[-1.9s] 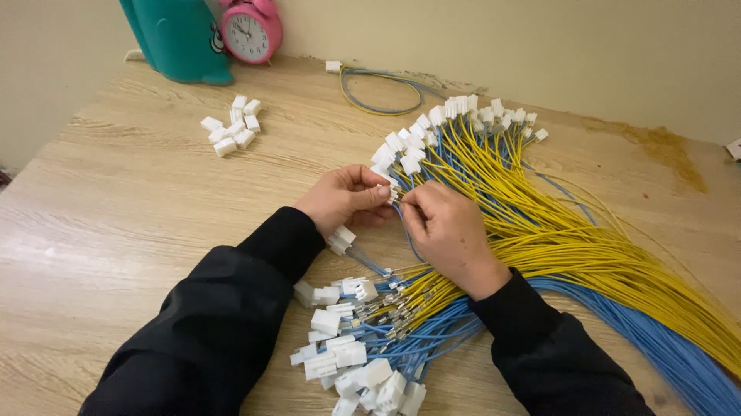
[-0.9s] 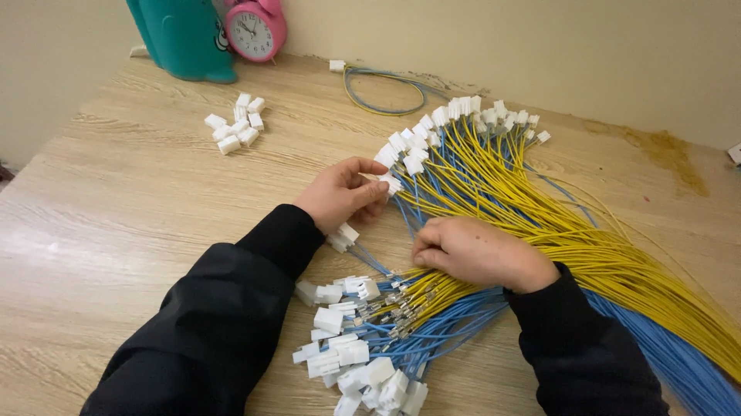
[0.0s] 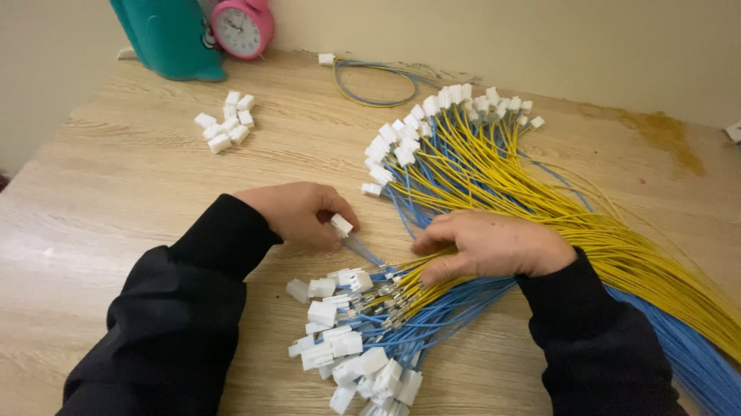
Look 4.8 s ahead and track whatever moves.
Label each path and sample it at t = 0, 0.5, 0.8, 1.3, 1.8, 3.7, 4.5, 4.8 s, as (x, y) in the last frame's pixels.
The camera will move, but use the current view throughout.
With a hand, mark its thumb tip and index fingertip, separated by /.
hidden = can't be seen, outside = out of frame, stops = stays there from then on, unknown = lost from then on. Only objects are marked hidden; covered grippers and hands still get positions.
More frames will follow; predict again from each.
bundle of yellow wires with metal terminals: (579, 254) (571, 242) (601, 247) (610, 254) (547, 229) (568, 340) (584, 321) (615, 309)
left hand: (335, 244)/(354, 227) (342, 243)/(354, 227) (345, 240)/(358, 223) (381, 287)/(377, 244) (357, 290)/(350, 272) (362, 285)/(359, 263) (364, 302)/(360, 278) (374, 307)/(368, 285)
right hand: (420, 280)/(425, 259) (445, 287)/(438, 261) (455, 252)/(445, 237) (466, 292)/(443, 253) (470, 250)/(463, 238) (501, 343)/(506, 338) (454, 399)/(453, 385) (450, 342)/(446, 337)

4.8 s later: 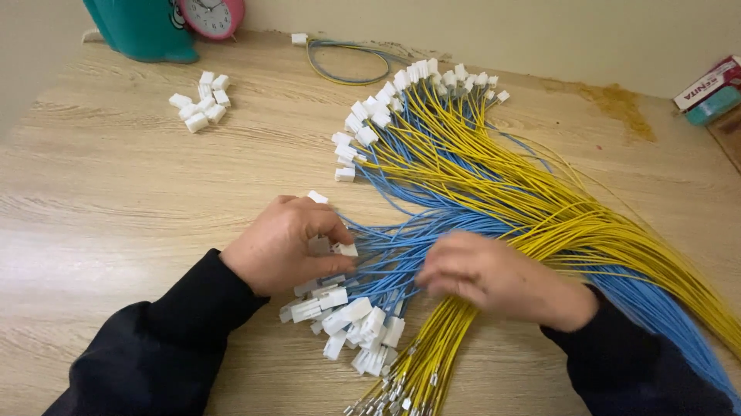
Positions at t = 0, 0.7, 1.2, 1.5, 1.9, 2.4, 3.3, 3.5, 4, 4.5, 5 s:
blue wire with white connector: hidden hidden (395, 226) (387, 228) (374, 216) (348, 174) (331, 165) (338, 163) (341, 153) (347, 148) (335, 150)
single yellow wire: hidden hidden hidden hidden hidden hidden (504, 247) (510, 253) (370, 141) (375, 147) (366, 158)
left hand: (353, 265)/(347, 246) (348, 238)/(354, 238) (367, 257)/(363, 247) (367, 262)/(357, 254) (367, 257)/(355, 251) (363, 182)/(369, 162) (341, 171)/(340, 154) (342, 166)/(344, 154) (339, 156)/(347, 140) (340, 142)/(345, 137) (336, 153)/(336, 136)
right hand: (423, 288)/(420, 285) (410, 225)/(409, 227) (406, 205)/(406, 209) (398, 216)/(401, 215) (418, 185)/(415, 193) (447, 227)/(442, 220) (502, 252)/(503, 251) (511, 257)/(511, 261) (370, 142)/(366, 144) (378, 147)/(375, 147) (372, 161)/(370, 164)

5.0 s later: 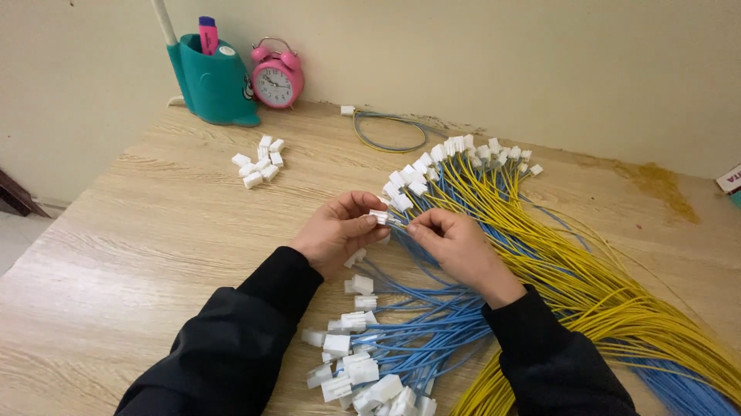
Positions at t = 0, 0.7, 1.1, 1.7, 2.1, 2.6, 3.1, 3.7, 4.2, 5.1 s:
blue wire with white connector: (379, 217) (381, 218) (382, 218) (389, 221) (391, 219) (395, 223) (422, 186) stops
blue wire with white connector: (358, 254) (358, 254) (358, 254) (358, 254) (358, 254) (358, 254) (358, 254) (356, 253) (364, 234) (368, 230)
blue wire with white connector: (350, 261) (350, 261) (350, 261) (350, 261) (350, 261) (350, 261) (350, 261) (347, 256) (350, 239) hidden
single yellow wire: (408, 226) (409, 228) (409, 228) (405, 226) (404, 222) (406, 224) (437, 199) hidden hidden hidden
left hand: (378, 220)/(379, 203) (380, 222)/(378, 205) (381, 223)/(379, 205) (388, 224)/(390, 207) (383, 214)/(390, 204) (387, 215)/(393, 205) (362, 217)/(365, 199) (356, 269)/(366, 247) (372, 253)/(375, 229) (375, 230)/(377, 220)
right hand: (413, 230)/(410, 232) (414, 231)/(413, 232) (414, 230)/(413, 231) (410, 228)/(408, 227) (410, 229)/(408, 228) (410, 227)/(407, 228) (440, 212)/(436, 200) (391, 279)/(395, 272) (399, 271)/(397, 268) (496, 366)/(503, 357)

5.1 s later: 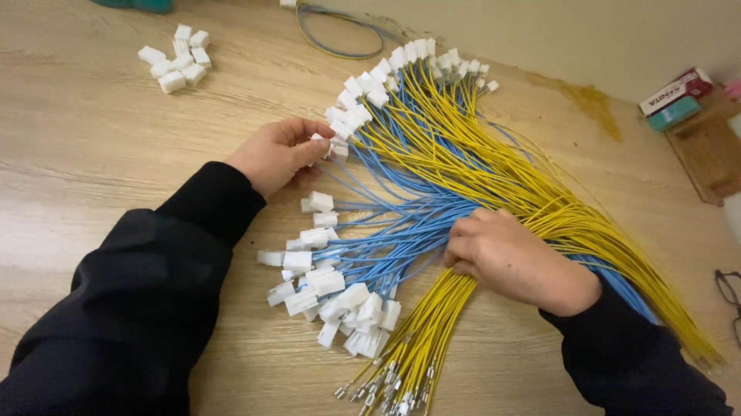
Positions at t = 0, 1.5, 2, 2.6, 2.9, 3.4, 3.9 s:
blue wire with white connector: (321, 142) (330, 141) (329, 141) (332, 141) (338, 146) (341, 144) (377, 97)
blue wire with white connector: hidden (305, 165) (307, 165) (307, 165) (313, 170) (316, 168) (326, 143)
single yellow wire: (452, 266) (358, 144) (358, 146) (356, 146) (353, 149) (355, 146) (390, 112)
left hand: (327, 145)/(330, 136) (323, 128)/(331, 135) (322, 131)/(332, 134) (326, 129)/(334, 135) (332, 135)/(336, 141) (337, 137)/(341, 142) (328, 113)/(333, 112)
right hand: (450, 273)/(456, 265) (367, 146)/(366, 143) (372, 145)/(368, 149) (368, 148)/(367, 152) (363, 149)/(362, 152) (361, 146)/(362, 151) (391, 119)/(388, 112)

